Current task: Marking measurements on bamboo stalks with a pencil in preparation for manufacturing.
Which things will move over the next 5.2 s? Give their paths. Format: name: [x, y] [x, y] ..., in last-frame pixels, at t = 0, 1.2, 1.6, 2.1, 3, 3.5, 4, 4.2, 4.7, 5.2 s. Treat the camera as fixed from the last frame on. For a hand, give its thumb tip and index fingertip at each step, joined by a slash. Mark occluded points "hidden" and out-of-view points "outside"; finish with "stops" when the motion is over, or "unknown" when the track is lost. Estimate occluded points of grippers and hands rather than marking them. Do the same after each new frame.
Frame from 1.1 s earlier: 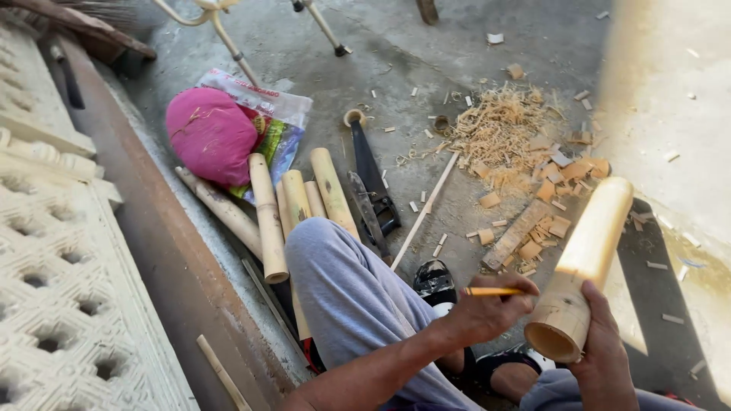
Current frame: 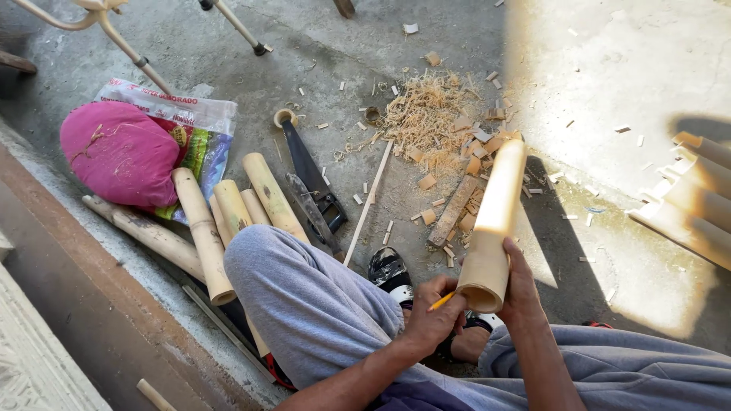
pale peeled bamboo tube: [496, 224] [519, 221] stops
yellow pencil: [443, 300] [470, 279] [452, 280] [449, 245] [457, 243] [470, 231] [481, 225] [481, 224] [480, 229] [471, 231]
left hand: [468, 296]/[465, 289] [494, 284]/[488, 291] [483, 286]/[480, 277] [489, 251]/[494, 246] [502, 255]/[503, 250] [510, 250]/[512, 246] [517, 251]/[517, 251] [518, 250]/[518, 251] [515, 256]/[516, 259] [512, 257]/[514, 258]
right hand: [505, 241]/[482, 244] [533, 238]/[500, 237] [537, 235]/[504, 236] [539, 238]/[509, 236] [538, 238]/[509, 237] [541, 240]/[514, 236] [540, 242]/[513, 239] stops

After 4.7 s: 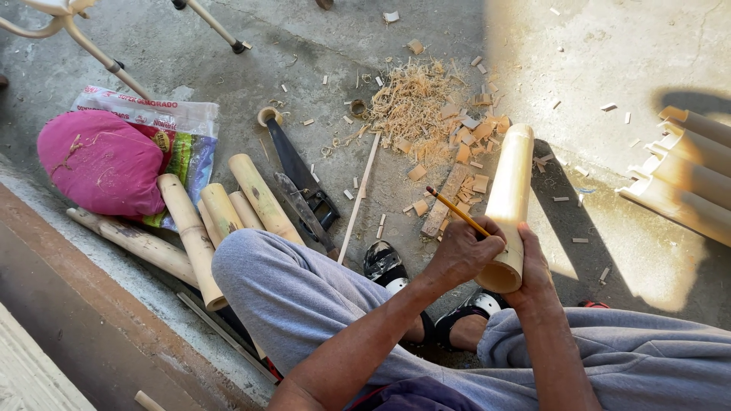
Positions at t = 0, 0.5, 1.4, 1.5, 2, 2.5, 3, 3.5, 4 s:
yellow pencil: [465, 217] [456, 219] [481, 218] [481, 217] [446, 224] stops
left hand: [500, 241]/[501, 244] [496, 243]/[499, 243] [507, 252]/[509, 255] [507, 248]/[510, 249] [489, 241]/[495, 237] [486, 241]/[488, 240] [487, 238]/[487, 238] [488, 239]/[488, 239] [491, 242]/[493, 244]

